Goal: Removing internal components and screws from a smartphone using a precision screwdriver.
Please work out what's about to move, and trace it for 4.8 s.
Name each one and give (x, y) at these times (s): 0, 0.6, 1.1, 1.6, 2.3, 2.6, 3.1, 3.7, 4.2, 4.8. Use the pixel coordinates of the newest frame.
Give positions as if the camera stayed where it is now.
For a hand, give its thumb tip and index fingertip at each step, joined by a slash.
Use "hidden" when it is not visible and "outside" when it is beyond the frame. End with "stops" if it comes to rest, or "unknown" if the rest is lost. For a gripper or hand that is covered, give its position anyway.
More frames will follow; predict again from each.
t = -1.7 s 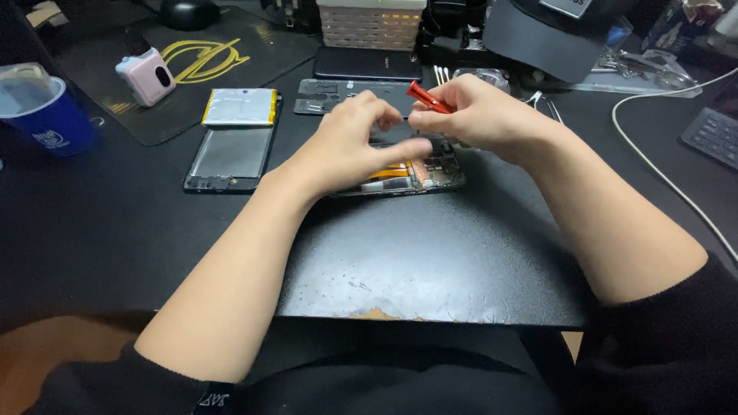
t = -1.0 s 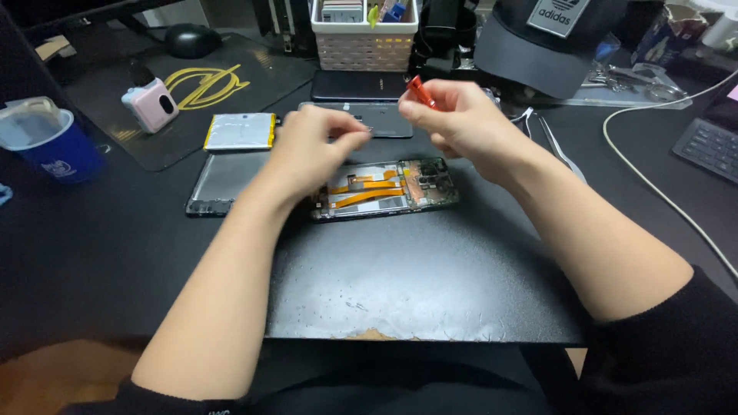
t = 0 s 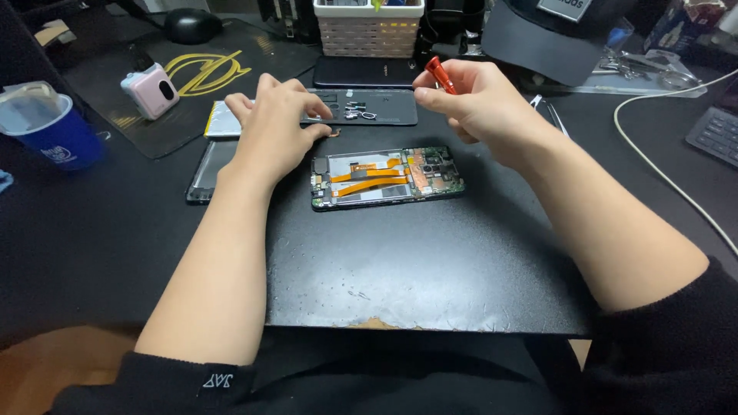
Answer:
red precision screwdriver: (445, 82) (463, 120) (464, 124) (458, 128) (430, 154) (427, 171) (425, 167) (413, 170) (408, 178) (416, 168)
left hand: (330, 131)/(332, 122) (409, 212)/(403, 135) (409, 208)/(391, 151) (407, 207)/(388, 152) (408, 172)/(403, 149) (402, 169)/(398, 148) stops
right hand: (416, 96)/(416, 98) (438, 147)/(432, 151) (442, 149)/(434, 159) (431, 172)/(447, 167) (425, 173)/(437, 155) (445, 176)/(433, 166) (444, 176)/(432, 164) (433, 168)/(435, 160) (437, 170)/(437, 169) (431, 171)/(428, 159)

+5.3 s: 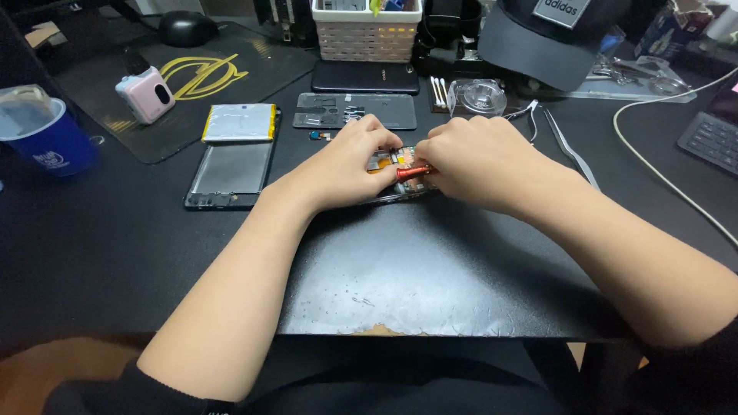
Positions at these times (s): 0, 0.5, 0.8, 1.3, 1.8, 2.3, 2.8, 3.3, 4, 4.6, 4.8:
red precision screwdriver: (421, 171) (422, 164) (427, 103) (424, 110) (452, 88) (457, 83) (470, 55) (462, 83) (457, 137) (458, 130) (447, 137)
square black camera module: hidden hidden (361, 102) (318, 86) (294, 138) stops
left hand: (403, 171)/(401, 150) (396, 164)/(396, 144) (358, 90)/(370, 120) (311, 85)/(319, 108) (277, 128)/(276, 137) (290, 128)/(283, 126) (307, 141)/(292, 140) (376, 131)/(387, 111) (422, 200)/(404, 151) (418, 203)/(406, 158) (416, 202)/(405, 160)
right hand: (431, 181)/(428, 161) (435, 166)/(430, 149) (414, 112)/(411, 96) (402, 90)/(392, 67) (437, 87)/(423, 46) (441, 79)/(432, 48) (449, 46)/(442, 49) (470, 48)/(444, 86) (444, 173)/(435, 165) (435, 173)/(440, 171) (433, 176)/(454, 173)

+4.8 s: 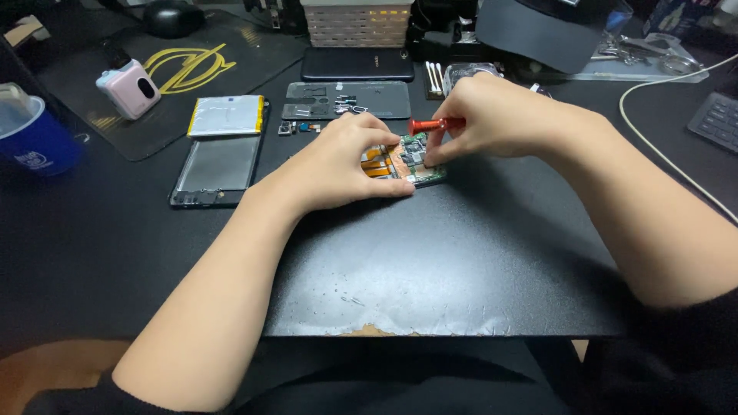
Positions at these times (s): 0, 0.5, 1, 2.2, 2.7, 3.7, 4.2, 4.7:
red precision screwdriver: (443, 124) (417, 152) (419, 155) (442, 79) (447, 65) (467, 66) (463, 56) (452, 71)
opened smartphone with orange ribbon cables: (377, 163) (375, 162) (374, 162) (375, 181) (375, 181) (375, 181) (375, 181) (378, 174)
small camera module with copper connector: hidden hidden hidden (402, 120) (306, 82) (287, 137) stops
left hand: (411, 193)/(401, 149) (409, 193)/(403, 151) (410, 192)/(404, 150) (420, 164)/(407, 128) (311, 81)/(306, 90) (280, 135)/(275, 145) (295, 94)/(298, 62) (385, 209)/(373, 148)
right hand: (429, 165)/(451, 162) (426, 159)/(447, 156) (433, 164)/(445, 163) (415, 106)/(416, 122) (414, 82)/(415, 93) (451, 33)/(428, 41) (468, 9)/(456, 36) (450, 30)/(473, 40)

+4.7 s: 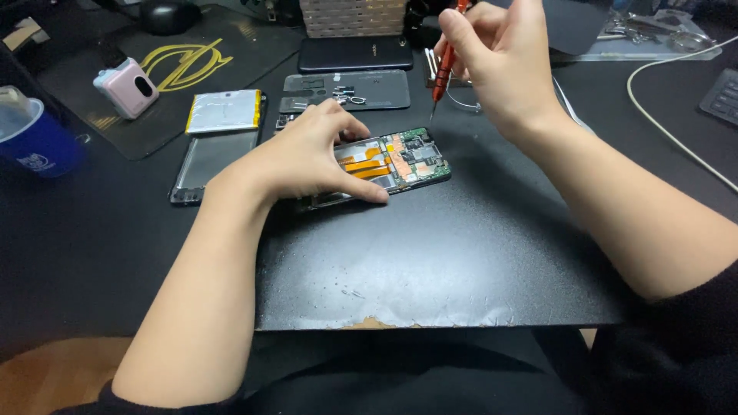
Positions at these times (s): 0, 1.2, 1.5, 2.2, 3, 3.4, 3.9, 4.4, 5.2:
red precision screwdriver: (447, 55) (448, 48) (447, 43) (451, 47) (436, 56) (456, 43) (437, 60) (434, 63) (417, 65)
left hand: (383, 200)/(370, 139) (393, 187)/(373, 137) stops
right hand: (444, 13)/(469, 22) (442, 25)/outside (442, 19)/outside (444, 24)/outside (428, 40)/(466, 15) (453, 23)/outside (431, 41)/(460, 10) (427, 46)/(455, 14) (396, 72)/(427, 18)

